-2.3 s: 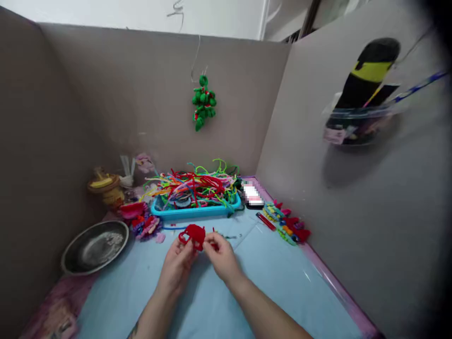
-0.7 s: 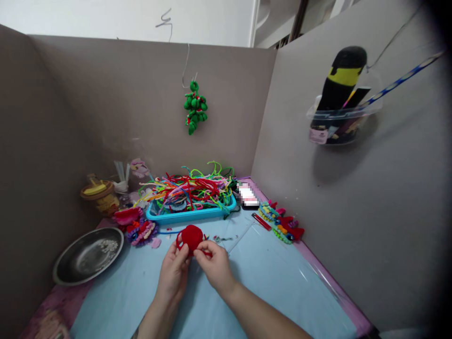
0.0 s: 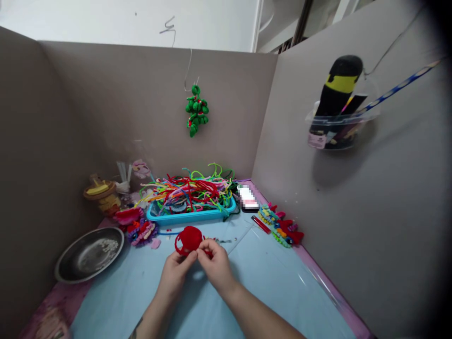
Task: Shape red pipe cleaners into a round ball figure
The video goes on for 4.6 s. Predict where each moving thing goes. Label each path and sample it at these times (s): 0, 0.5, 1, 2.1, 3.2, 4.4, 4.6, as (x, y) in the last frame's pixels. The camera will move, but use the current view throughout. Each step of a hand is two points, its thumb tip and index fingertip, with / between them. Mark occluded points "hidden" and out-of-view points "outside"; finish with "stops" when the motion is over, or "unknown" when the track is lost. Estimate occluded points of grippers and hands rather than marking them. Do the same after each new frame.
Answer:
red pipe cleaner ball: (189, 240) (189, 238) (188, 237) (187, 238) (191, 240) (173, 236) (165, 235)
left hand: (197, 252)/(199, 244) (196, 249)/(198, 243) (193, 248)/(195, 242) (191, 245)/(192, 243) (191, 246)/(194, 243) (177, 245)/(178, 242) (169, 244)/(170, 242)
right hand: (199, 251)/(199, 253) (199, 250)/(200, 252) (198, 250)/(197, 254) (200, 250)/(196, 248) (204, 245)/(202, 248) (206, 249)/(203, 249) (210, 246)/(203, 247)

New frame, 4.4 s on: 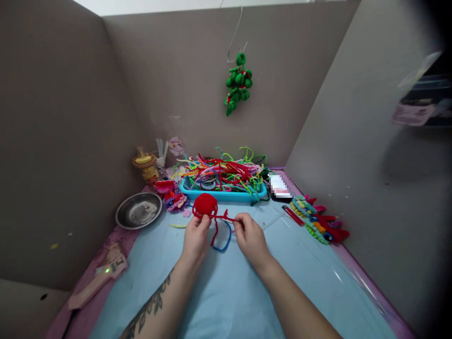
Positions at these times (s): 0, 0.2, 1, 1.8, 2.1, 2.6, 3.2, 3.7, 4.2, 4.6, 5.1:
red pipe cleaner ball: (206, 206) (198, 204) (215, 211) (222, 214) (217, 214) (219, 215) (217, 213) (221, 215) (223, 217) (221, 214) (223, 217)
left hand: (210, 214)/(210, 213) (203, 211)/(203, 211) (216, 217)/(217, 214) (223, 221)/(226, 218) (222, 220)/(224, 220) (227, 222)/(228, 221) (224, 221)/(226, 225) (228, 223)/(229, 220) stops

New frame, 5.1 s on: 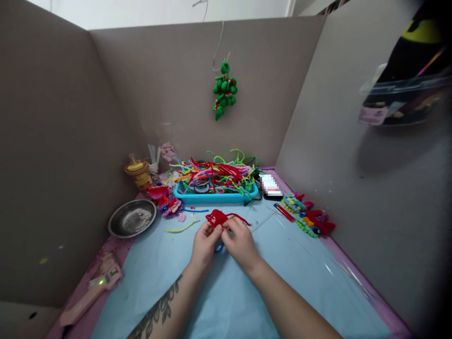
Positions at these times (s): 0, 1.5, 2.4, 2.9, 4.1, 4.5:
red pipe cleaner ball: (217, 218) (225, 221) (221, 226) (218, 234) stops
left hand: (221, 226)/(221, 222) (219, 225)/(219, 218) (220, 227)/(218, 215) (216, 223)/(213, 222) (215, 224)/(209, 217) (214, 224)/(209, 218)
right hand: (226, 228)/(221, 230) (227, 222)/(226, 208) (225, 227)/(222, 214) (219, 236)/(219, 229) (222, 230)/(220, 229) (221, 231)/(218, 230)

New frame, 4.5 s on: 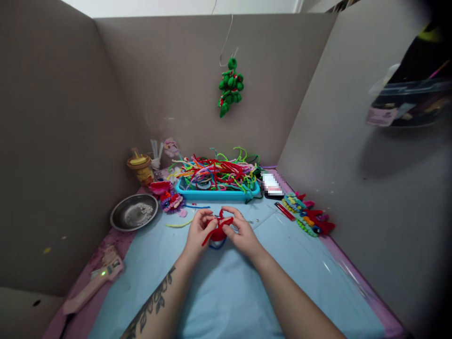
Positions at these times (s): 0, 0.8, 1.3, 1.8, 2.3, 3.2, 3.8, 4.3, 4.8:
red pipe cleaner ball: (220, 229) (224, 227) (222, 226) (221, 226) (220, 226) (223, 217) (223, 220) (222, 221) (213, 213)
left hand: (217, 219)/(211, 214) (223, 226)/(220, 221) (219, 227)/(221, 220) (219, 233)/(223, 222) (224, 236)/(217, 226) (220, 222)/(216, 217) (220, 220)/(221, 221) (220, 221)/(210, 206) (212, 215)/(200, 205)
right hand: (223, 226)/(220, 226) (231, 221)/(224, 219) (230, 226)/(224, 228) (227, 230)/(223, 233) (225, 230)/(222, 235) (226, 220)/(226, 206) (228, 218)/(228, 209) (225, 220)/(224, 211) (210, 238)/(212, 231)

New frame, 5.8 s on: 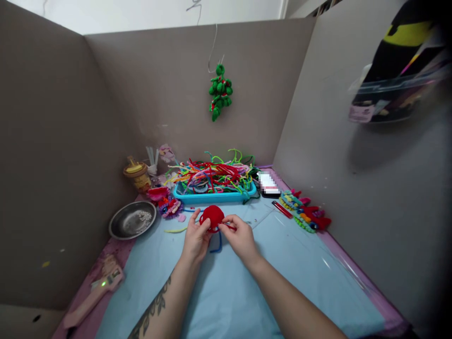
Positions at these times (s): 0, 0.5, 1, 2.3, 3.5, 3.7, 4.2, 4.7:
red pipe cleaner ball: (213, 218) (217, 218) (214, 218) (220, 227) (221, 227) (219, 228) (216, 223) (222, 215)
left hand: (210, 219)/(200, 210) (211, 220)/(203, 209) (211, 219)/(200, 210) (207, 222)/(205, 208) (208, 222)/(208, 212) (208, 220)/(205, 212) (205, 217)/(205, 210) (221, 226)/(212, 209)
right hand: (221, 224)/(222, 224) (223, 221)/(222, 223) (219, 225)/(218, 232) (232, 229)/(230, 230) (232, 229)/(232, 233) (228, 232)/(228, 235) (227, 228)/(227, 230) (228, 218)/(226, 222)

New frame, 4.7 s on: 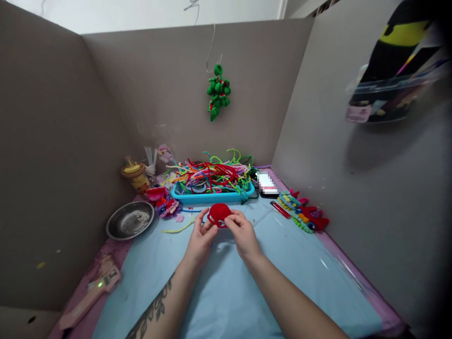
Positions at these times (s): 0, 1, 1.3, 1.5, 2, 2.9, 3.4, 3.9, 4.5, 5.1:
red pipe cleaner ball: (219, 216) (223, 214) (218, 216) (215, 218) (211, 220) (222, 214) (214, 219) (212, 220) (205, 217) (202, 218)
left hand: (218, 226)/(209, 210) (213, 227)/(212, 220) (217, 226)/(214, 212) (216, 225)/(215, 216) (214, 225)/(214, 219) (214, 223)/(204, 209) (215, 222)/(200, 210) (211, 222)/(208, 216) (199, 216)/(195, 211) (200, 217)/(197, 211)
right hand: (226, 218)/(224, 223) (227, 217)/(227, 222) (222, 221)/(222, 227) (222, 223)/(222, 229) (222, 222)/(220, 224) (228, 216)/(226, 218) (222, 221)/(221, 225) (219, 225)/(217, 224) (217, 231)/(216, 230) (227, 221)/(224, 223)

